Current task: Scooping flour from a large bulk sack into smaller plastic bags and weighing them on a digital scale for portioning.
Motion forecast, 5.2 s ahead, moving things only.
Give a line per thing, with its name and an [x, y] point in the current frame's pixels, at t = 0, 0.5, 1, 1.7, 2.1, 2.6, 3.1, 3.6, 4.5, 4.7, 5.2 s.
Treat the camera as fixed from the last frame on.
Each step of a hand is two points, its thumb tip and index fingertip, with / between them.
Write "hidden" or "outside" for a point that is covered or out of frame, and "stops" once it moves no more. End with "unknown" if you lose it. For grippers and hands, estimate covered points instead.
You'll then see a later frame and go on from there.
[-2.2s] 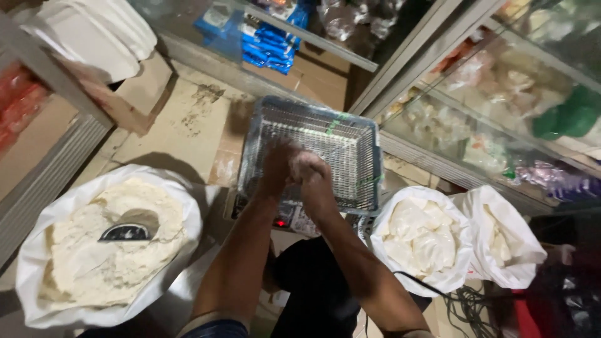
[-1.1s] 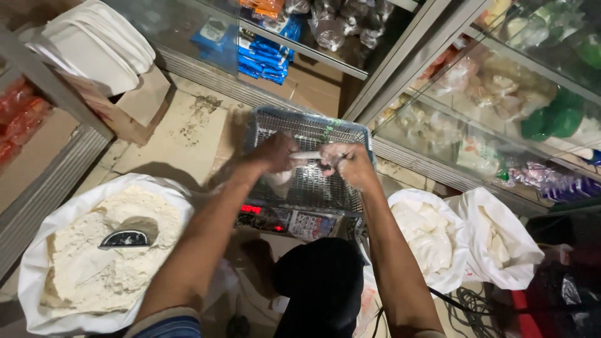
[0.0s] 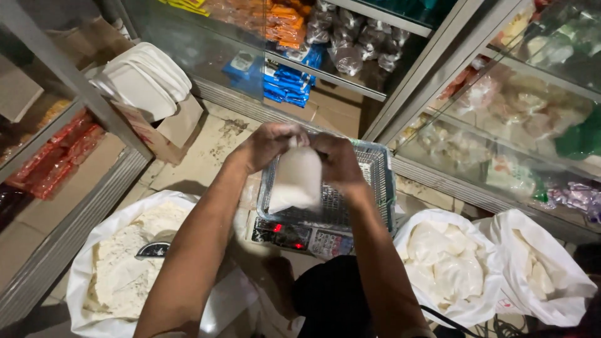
small flour-filled plastic bag: [297, 178] [298, 188] [287, 176] [297, 186] [297, 189] [292, 187] [297, 187] [293, 184] [296, 172] [291, 162] [273, 160]
left hand: [299, 147]/[312, 140] [292, 166]/[291, 165] [284, 170]/[288, 171] [290, 173]/[289, 160] [294, 179]/[295, 165] [288, 171]/[292, 167] [298, 179]/[292, 182] [291, 182]/[285, 184] [295, 175]/[280, 149] [300, 159]/[273, 137] [277, 148]/[264, 143]
right hand: [305, 155]/[305, 158] [303, 160]/[302, 170] [294, 171]/[295, 152] [298, 173]/[305, 159] [300, 177]/[303, 164] [292, 175]/[291, 177] [294, 170]/[290, 172] [284, 189]/[285, 187] [304, 165]/[301, 165] [316, 145]/[306, 146] [276, 147]/[278, 143]

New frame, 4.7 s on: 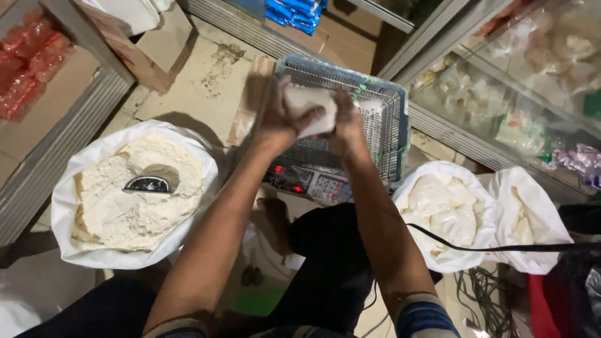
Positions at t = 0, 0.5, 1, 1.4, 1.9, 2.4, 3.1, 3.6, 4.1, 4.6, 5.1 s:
small flour-filled plastic bag: [311, 109] [293, 105] [302, 113] [430, 168] [447, 203] [432, 204] hidden hidden hidden hidden hidden
clear open plastic bag: hidden hidden hidden hidden hidden hidden hidden [61, 248] [61, 248] [61, 248] [106, 256]
left hand: [322, 106]/[292, 77] [298, 91]/[282, 84] [307, 92]/[287, 81] [436, 151]/[429, 128] [429, 231]/[441, 210] [424, 230]/[424, 220] [265, 144]/[268, 140] [52, 194]/[58, 186] [87, 196]/[92, 183] [77, 203]/[83, 184] [69, 202]/[71, 179]
right hand: [343, 91]/[327, 92] [301, 89]/[299, 85] [317, 108]/[316, 89] [440, 168]/[447, 149] [452, 216]/[468, 203] [439, 208]/[453, 196] [299, 133]/[291, 126] [156, 204]/[157, 205] [210, 239]/[214, 240] [217, 243]/[220, 238] [213, 230]/[214, 226]

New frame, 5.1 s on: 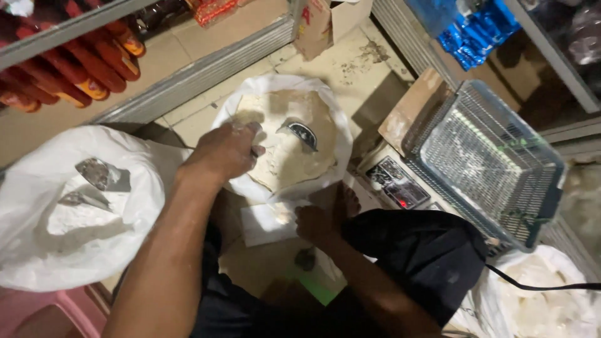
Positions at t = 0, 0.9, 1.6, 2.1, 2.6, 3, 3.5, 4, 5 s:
clear open plastic bag: [273, 222] [335, 101] [343, 104] [326, 101] [324, 104] [348, 116] [344, 108] [347, 103] [344, 120]
left hand: [254, 154]/[256, 133] [272, 95]/[278, 79] [289, 98]/[289, 95] [281, 58]/[297, 90] [287, 60]/[298, 91] [297, 96]/[296, 84] [298, 82]/[304, 92] [300, 74]/[305, 102] [305, 87]/[302, 81]
right hand: [299, 220]/[301, 217] [324, 106]/[318, 83] [310, 75]/[311, 83] [295, 97]/[293, 99] [296, 96]/[302, 100] [321, 80]/[324, 71] [317, 93]/[313, 86] [297, 111]/[302, 116] [320, 93]/[315, 94]

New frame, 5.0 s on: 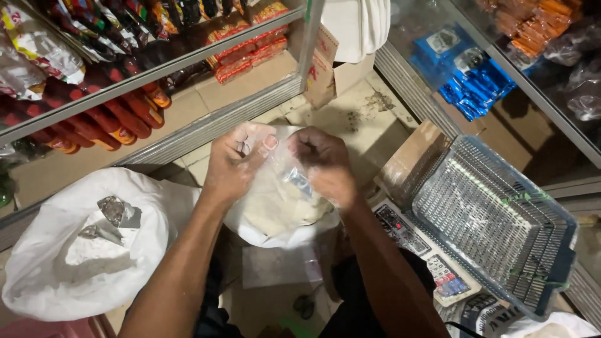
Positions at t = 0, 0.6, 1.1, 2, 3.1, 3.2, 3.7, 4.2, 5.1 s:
clear open plastic bag: [279, 178] [255, 137] [256, 141] [277, 156] [278, 153] [278, 154] [279, 147] [281, 148] [285, 150]
left hand: [276, 141]/[274, 136] [273, 144]/[276, 145] [277, 144]/[274, 145] [276, 152]/[279, 147] [279, 150]/[289, 145] [280, 151]/[288, 146] [284, 155]/[283, 146] [283, 164]/[280, 143] [271, 149]/[273, 149]
right hand: [294, 145]/[289, 146] [277, 151]/[279, 157] [283, 158]/[284, 150] [288, 152]/[288, 144] [288, 147]/[291, 140] [290, 147]/[292, 140] [288, 152]/[288, 143] [295, 154]/[289, 130] [296, 156]/[293, 130]

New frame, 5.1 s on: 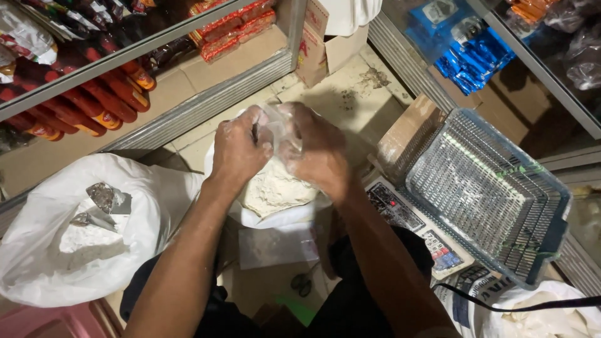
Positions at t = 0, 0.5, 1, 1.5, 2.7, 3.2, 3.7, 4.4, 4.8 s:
clear open plastic bag: [276, 130] [276, 107] [280, 107] [275, 129] [269, 121] [252, 123] [207, 105] [207, 99] [211, 101]
metal flour scoop: [292, 163] [292, 163] [292, 163] [292, 163] [292, 163] [292, 163] [275, 145] [255, 148] [248, 173]
left hand: [262, 130]/[264, 129] [261, 130]/[259, 118] [266, 124]/[270, 119] [258, 100]/[261, 109] [277, 132]/[259, 111] [240, 121]/[243, 112] [191, 90]/[194, 103] stops
right hand: [288, 136]/[284, 108] [308, 111]/[296, 107] [304, 105]/[307, 100] [303, 111]/[310, 135] [279, 130]/[292, 130] [280, 134]/[279, 110] [289, 144]/[283, 131] [273, 150]/[266, 149] [255, 175]/[256, 179]

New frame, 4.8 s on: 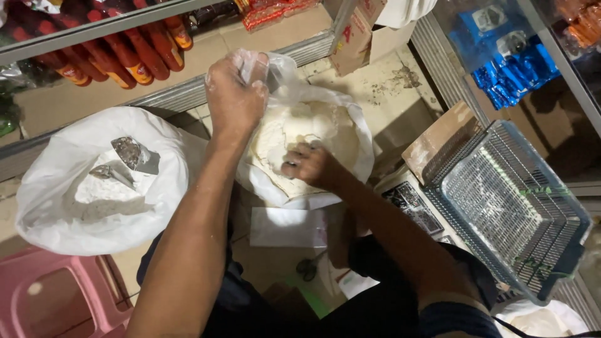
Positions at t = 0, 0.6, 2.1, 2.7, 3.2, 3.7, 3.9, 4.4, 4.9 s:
clear open plastic bag: [272, 77] [272, 78] [303, 113] [316, 118] [318, 113] [295, 107] [289, 107] [293, 115] [300, 116]
metal flour scoop: [299, 158] [285, 148] [366, 126] [352, 105] [339, 96] [367, 105] [349, 149] [317, 152] [360, 136]
left hand: [259, 62]/[259, 78] [258, 64]/[259, 76] [290, 101]/[284, 112] [317, 107]/[317, 112] [317, 111]/[314, 110] [284, 101]/[281, 104] [274, 93]/[271, 100] [285, 95]/[280, 103] [294, 101]/[291, 111]
right hand: [287, 161]/[288, 164] [282, 146]/[277, 145] [365, 132]/[375, 111] [366, 122]/[369, 98] [356, 111]/[356, 84] [394, 115]/[399, 96] [365, 150]/[366, 131] [326, 163]/[328, 147] [360, 146]/[356, 121]

